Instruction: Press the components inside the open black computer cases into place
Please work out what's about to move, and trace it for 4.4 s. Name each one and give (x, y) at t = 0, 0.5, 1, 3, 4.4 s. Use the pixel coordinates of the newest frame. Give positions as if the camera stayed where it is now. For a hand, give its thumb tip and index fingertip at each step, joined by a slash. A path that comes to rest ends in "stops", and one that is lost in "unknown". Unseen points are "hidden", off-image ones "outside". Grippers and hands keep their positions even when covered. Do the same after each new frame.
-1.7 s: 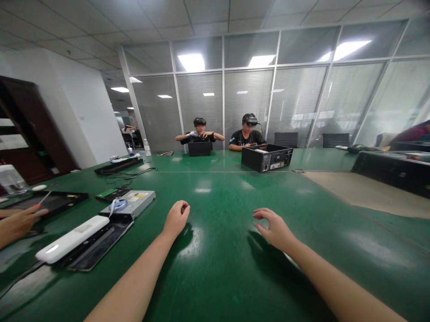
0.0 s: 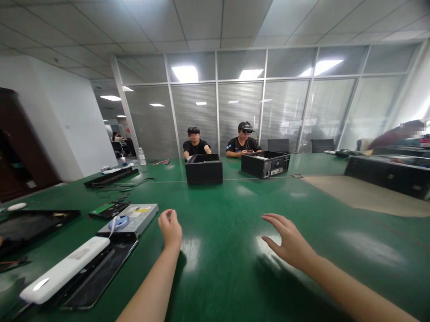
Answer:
open black computer case: (204, 169) (221, 205) (267, 275) (217, 181) (200, 159)
right hand: (266, 237)/(262, 217) (228, 216)/(230, 196) (297, 273)/(275, 239) (235, 191)/(226, 181) (274, 234)/(269, 225)

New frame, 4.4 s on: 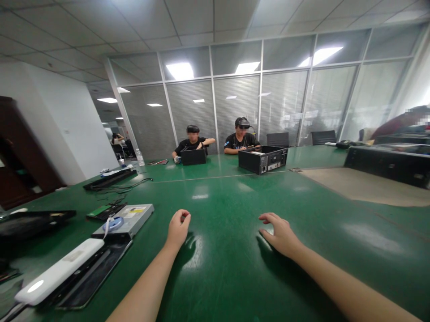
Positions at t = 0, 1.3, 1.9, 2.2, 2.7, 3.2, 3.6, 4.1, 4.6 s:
open black computer case: (193, 157) (193, 157) (193, 157) (193, 157) (214, 205) (246, 262) stops
left hand: (189, 216)/(190, 217) (189, 218)/(188, 216) (186, 215)/(185, 214) (162, 214)/(163, 213) (165, 212)/(165, 213) (173, 213)/(173, 214) (179, 212)/(180, 213) unknown
right hand: (264, 231)/(260, 221) (256, 236)/(252, 231) (257, 232)/(253, 220) (238, 238)/(234, 214) (206, 188)/(218, 194) (238, 228)/(243, 221) (236, 205)/(236, 207) (232, 204)/(233, 206) (313, 294)/(289, 260)

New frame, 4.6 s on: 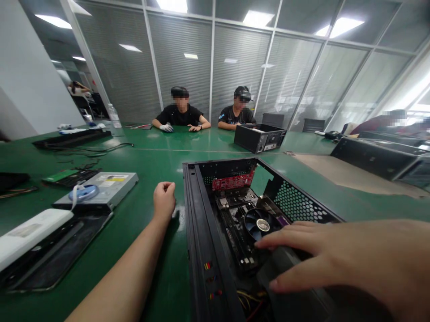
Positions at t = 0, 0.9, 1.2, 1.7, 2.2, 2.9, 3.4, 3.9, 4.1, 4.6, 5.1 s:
open black computer case: (259, 237) (259, 237) (259, 237) (259, 237) (259, 237) (259, 237) (259, 237) (259, 237) (259, 237) (211, 162) (276, 279)
left hand: (173, 185)/(172, 186) (171, 187)/(166, 184) (174, 188)/(172, 185) (180, 191)/(179, 190) (180, 191)/(180, 190) (183, 192)/(185, 192) (184, 192)/(185, 193) (163, 184)/(163, 184) (150, 185)/(154, 182) (155, 182)/(158, 183) (164, 184)/(164, 184)
right hand: (322, 271)/(297, 239) (229, 191)/(225, 185) (248, 221)/(245, 212) (255, 215)/(263, 215) (252, 214)/(264, 221) (254, 217)/(267, 223) (266, 211)/(280, 216) (258, 221)/(253, 208) (242, 216)/(239, 189) (223, 171)/(218, 152) (346, 301)/(286, 229)

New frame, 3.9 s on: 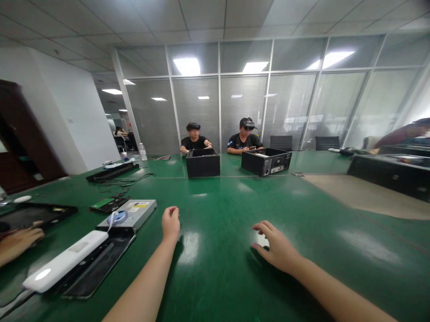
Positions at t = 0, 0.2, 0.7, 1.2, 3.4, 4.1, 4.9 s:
open black computer case: (203, 164) (203, 164) (215, 190) (252, 288) (217, 181) (199, 157) (199, 157)
left hand: (178, 209)/(178, 209) (168, 210)/(171, 208) (172, 208)/(174, 208) (178, 209)/(179, 209) (185, 214)/(182, 213) (190, 216)/(190, 218) unknown
right hand: (257, 245)/(253, 232) (239, 238)/(235, 214) (226, 197)/(223, 180) (296, 303)/(262, 247) (236, 192)/(230, 181) (260, 218)/(259, 222) (256, 222)/(256, 225)

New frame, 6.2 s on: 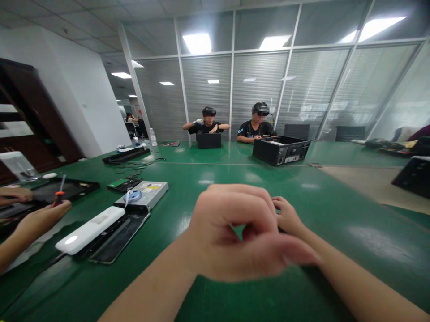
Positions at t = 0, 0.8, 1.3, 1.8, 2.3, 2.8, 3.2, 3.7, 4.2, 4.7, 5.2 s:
open black computer case: (209, 140) (209, 140) (212, 174) (224, 189) (275, 258) (275, 258) (275, 258) (275, 258) (250, 228) (214, 138) (214, 138)
left hand: (303, 270)/(265, 257) (187, 202)/(188, 201) (166, 194)/(169, 193) (171, 193)/(171, 193) (184, 195)/(183, 192) (191, 197)/(190, 194) (193, 199)/(191, 195) (193, 200)/(192, 197) (191, 200)/(190, 197) (188, 199)/(186, 196) (192, 200)/(192, 200)
right hand: (269, 210)/(269, 211) (267, 211)/(263, 198) (223, 195)/(222, 168) (231, 194)/(226, 170) (296, 251)/(287, 222) (250, 226)/(243, 208) (246, 202)/(242, 199) (245, 216)/(243, 203) (277, 261)/(246, 231) (233, 188)/(222, 176) (265, 216)/(260, 198)

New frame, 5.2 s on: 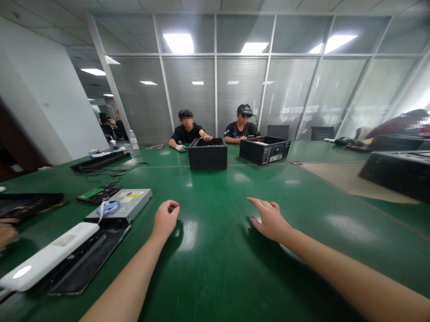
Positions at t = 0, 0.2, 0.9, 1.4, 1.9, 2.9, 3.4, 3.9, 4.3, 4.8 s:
open black computer case: (208, 154) (208, 154) (208, 154) (208, 154) (208, 154) (208, 154) (208, 154) (208, 171) (218, 188) (277, 262)
left hand: (179, 208)/(179, 208) (183, 210)/(182, 207) (184, 212)/(184, 211) (186, 212)/(184, 211) (184, 211)/(181, 204) (182, 210)/(180, 205) (163, 202)/(165, 203) (177, 203)/(177, 203) (166, 201)/(167, 202) (189, 206)/(185, 203)
right hand: (255, 218)/(249, 200) (272, 215)/(269, 201) (273, 214)/(268, 206) (271, 216)/(266, 209) (270, 216)/(266, 210) (266, 218)/(262, 205) (233, 215)/(234, 189) (214, 171)/(216, 161) (233, 188)/(232, 178) (279, 215)/(282, 206)

